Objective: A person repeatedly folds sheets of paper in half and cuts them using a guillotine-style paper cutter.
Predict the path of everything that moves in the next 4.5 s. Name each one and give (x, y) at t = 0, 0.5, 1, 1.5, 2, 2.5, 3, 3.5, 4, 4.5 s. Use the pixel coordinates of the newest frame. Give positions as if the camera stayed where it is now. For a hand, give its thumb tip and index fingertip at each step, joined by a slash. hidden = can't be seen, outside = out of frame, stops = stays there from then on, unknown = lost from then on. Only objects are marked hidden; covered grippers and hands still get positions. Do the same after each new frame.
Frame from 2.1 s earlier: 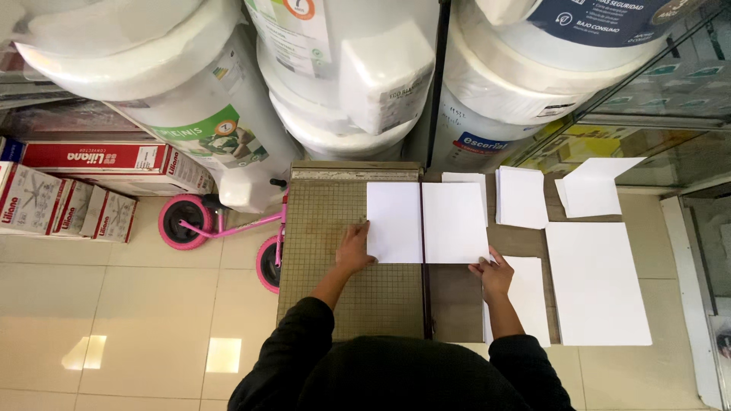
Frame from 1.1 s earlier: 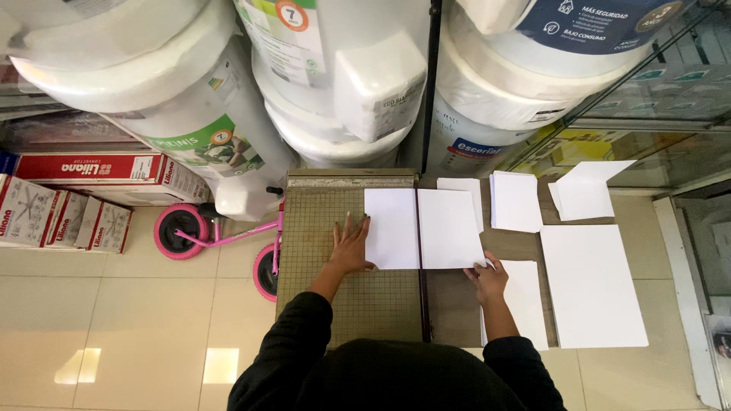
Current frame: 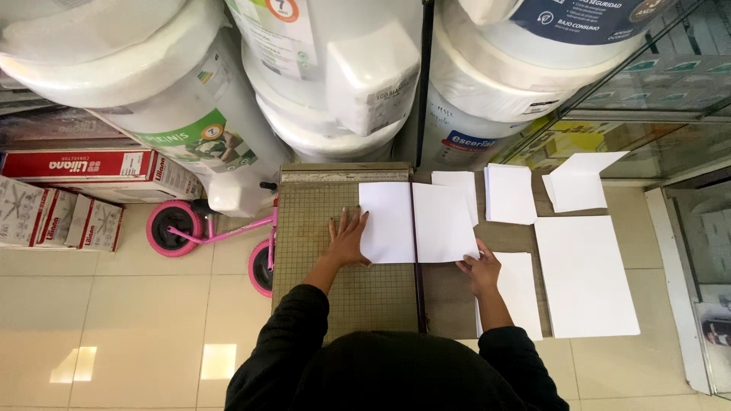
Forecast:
black paper cutter blade arm: (424, 75) (424, 75) (424, 75) (424, 75) (424, 75) (415, 58) (444, 191) (423, 273) (420, 274) (434, 250)
left hand: (370, 266)/(368, 212) (371, 266)/(378, 211) (370, 268)/(372, 220) (369, 265)/(368, 220) (366, 264)/(368, 220) (364, 268)/(364, 220) (370, 272)/(371, 230) stops
right hand: (466, 255)/(476, 240) (467, 254)/(476, 241) (467, 255)/(477, 240) (468, 255)/(477, 240) (479, 199)/(491, 188) outside (450, 197)/(455, 184) (415, 371)/(436, 376) (431, 383)/(442, 386) (436, 271)/(455, 268)

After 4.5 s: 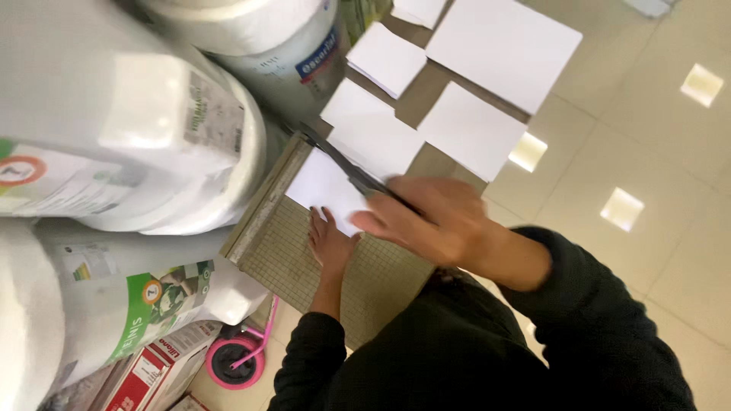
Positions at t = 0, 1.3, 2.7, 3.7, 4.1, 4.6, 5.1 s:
black paper cutter blade arm: (360, 178) (231, 108) stops
small white paper sheets: (328, 191) (371, 144) (357, 114) stops
left hand: (361, 232)/(323, 208) (407, 166)/(373, 151) (455, 145)/(422, 145) (455, 105)/(438, 101) (491, 107)/(484, 94) (492, 75)/(484, 67) (511, 45)/(502, 46)
right hand: (355, 209)/(360, 191) (394, 142)/(400, 133) (491, 123)/(494, 103) (519, 152)/(503, 115) (526, 77)/(536, 49) (554, 62)/(567, 29) (567, 40)/(567, 22)

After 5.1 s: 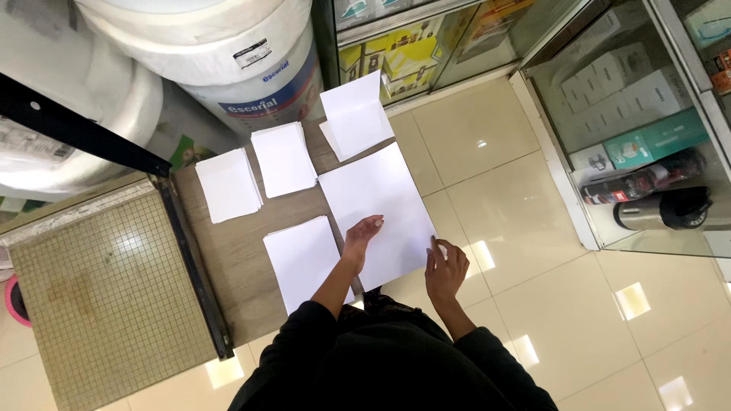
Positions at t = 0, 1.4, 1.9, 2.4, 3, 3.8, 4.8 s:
left hand: (381, 221)/(380, 214) (394, 242)/(389, 240) (402, 247)/(394, 234) (396, 239)/(383, 225) (395, 239)/(382, 228) (393, 239)/(384, 226) (359, 227)/(322, 209)
right hand: (425, 249)/(432, 235) (427, 243)/(429, 240) (393, 224)/(396, 215) (389, 225)/(387, 223) (394, 220)/(387, 217) (385, 229)/(385, 212) (416, 218)/(415, 210)

